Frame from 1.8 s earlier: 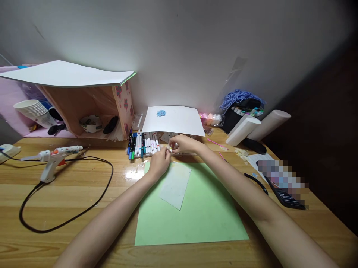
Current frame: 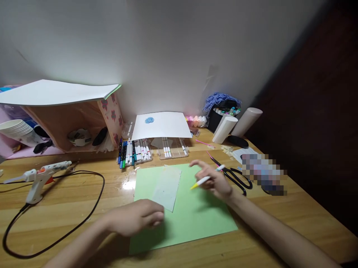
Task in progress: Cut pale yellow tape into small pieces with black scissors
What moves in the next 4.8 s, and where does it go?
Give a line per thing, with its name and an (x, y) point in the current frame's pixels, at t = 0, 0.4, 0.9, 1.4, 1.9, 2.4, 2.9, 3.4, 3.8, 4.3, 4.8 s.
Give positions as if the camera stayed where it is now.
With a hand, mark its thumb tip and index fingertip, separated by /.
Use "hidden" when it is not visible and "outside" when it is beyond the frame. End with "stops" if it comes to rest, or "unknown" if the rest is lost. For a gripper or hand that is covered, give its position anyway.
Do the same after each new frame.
white marker with yellow tip: (208, 177) (197, 176) (191, 179) (186, 179) (188, 176) (187, 180) (191, 174) (190, 178) (189, 183) (192, 175) (190, 179)
pale yellow and white tape sheet: (167, 188) (176, 181) (179, 179) (177, 184) (178, 185) (178, 185) (178, 184) (178, 184) (178, 184) (178, 183) (176, 180)
left hand: (165, 216)/(156, 234) (173, 202)/(177, 194) (177, 203)/(175, 202) (176, 200)/(175, 199) (176, 201)/(174, 200) (176, 200)/(174, 199) (176, 201)/(173, 200) (176, 200)/(174, 200) stops
right hand: (198, 176)/(190, 170) (191, 177)/(191, 177) (192, 180)/(188, 178) (189, 181)/(184, 181) (191, 178)/(186, 176) (190, 181)/(185, 179) (194, 176)/(190, 175) (192, 180)/(187, 177) (193, 183)/(188, 182) (196, 177)/(192, 175) (194, 180)/(190, 179)

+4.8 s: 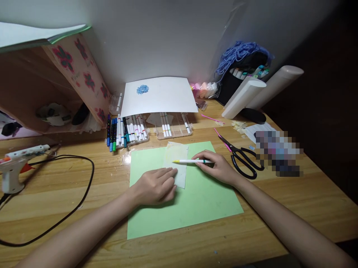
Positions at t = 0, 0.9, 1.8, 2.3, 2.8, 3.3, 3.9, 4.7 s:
white marker with yellow tip: (192, 162) (194, 159) (195, 165) (198, 161) (199, 163) (195, 167) (201, 165) (202, 169)
right hand: (197, 163)/(193, 161) (199, 160)/(195, 159) (200, 165)/(195, 164) (203, 164)/(198, 163) (204, 164)/(199, 164) (204, 168)/(200, 168) (207, 167)/(207, 169) (208, 170)/(212, 172)

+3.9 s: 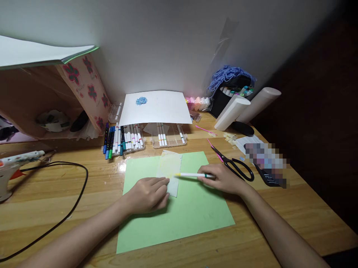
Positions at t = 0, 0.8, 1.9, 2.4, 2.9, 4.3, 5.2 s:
white marker with yellow tip: (195, 175) (195, 178) (189, 173) (194, 165) (198, 159) (199, 164) (195, 158)
right hand: (200, 177)/(200, 179) (201, 179)/(205, 182) (193, 175)/(201, 180) (195, 169)/(202, 176) (201, 162)/(208, 169) (203, 166)/(210, 173) (199, 161)/(206, 169)

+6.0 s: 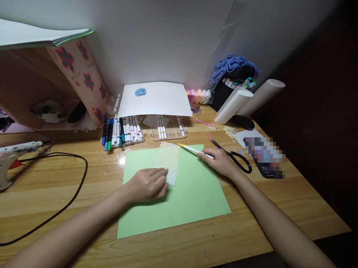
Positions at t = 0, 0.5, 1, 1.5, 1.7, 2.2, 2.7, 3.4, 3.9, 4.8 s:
white marker with yellow tip: (195, 151) (200, 144) (177, 143) (199, 132) (192, 145) (183, 161) (184, 160) (190, 149) (182, 161) (188, 156)
pale yellow and white tape sheet: (167, 163) (168, 163) (167, 164) (180, 151) (178, 152) (179, 151) (179, 151) stops
left hand: (165, 184)/(162, 185) (165, 185)/(163, 186) (166, 193)/(164, 192) (166, 186)/(164, 186) (167, 182)/(166, 180) stops
right hand: (198, 155)/(206, 163) (205, 149)/(205, 155) (177, 148)/(179, 148) (195, 139)/(197, 139) (193, 152)/(188, 145) (187, 165)/(183, 161) (188, 161)/(185, 159) (192, 153)/(191, 151) (186, 162)/(183, 160) (191, 157)/(189, 157)

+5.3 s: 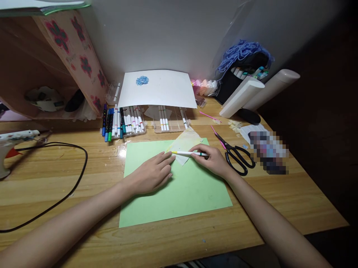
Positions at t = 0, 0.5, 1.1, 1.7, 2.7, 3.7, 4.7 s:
white marker with yellow tip: (189, 153) (201, 139) (196, 145) (194, 152) stops
left hand: (171, 176)/(167, 176) (170, 171)/(169, 169) (174, 169)/(170, 169) (168, 145)/(171, 143) (174, 152)/(172, 145) stops
right hand: (193, 154)/(191, 153) (203, 142)/(201, 140) (200, 149)/(197, 147) (197, 154)/(195, 154) (198, 154)/(197, 154) (200, 151)/(198, 150) (200, 154)/(198, 152)

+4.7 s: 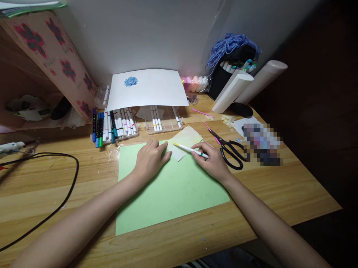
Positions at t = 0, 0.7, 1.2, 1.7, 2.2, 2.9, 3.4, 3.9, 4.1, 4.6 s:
white marker with yellow tip: (191, 150) (193, 151) (190, 155) (197, 151) (193, 156) (197, 157) (200, 157) (216, 157) (213, 162) (212, 165)
left hand: (169, 152)/(166, 145) (171, 154)/(167, 145) (171, 153)/(166, 145) (171, 153)/(167, 145) (171, 153)/(166, 146) (171, 153)/(166, 146) (173, 156)/(174, 152) (188, 176)/(192, 165) stops
right hand: (194, 152)/(192, 150) (196, 153)/(194, 151) (195, 157)/(192, 155) (199, 153)/(197, 152) (199, 158)/(197, 156) (202, 160)/(200, 159) (205, 160)/(203, 160) (219, 159)/(215, 158) (217, 164)/(213, 164) (217, 166)/(213, 165)

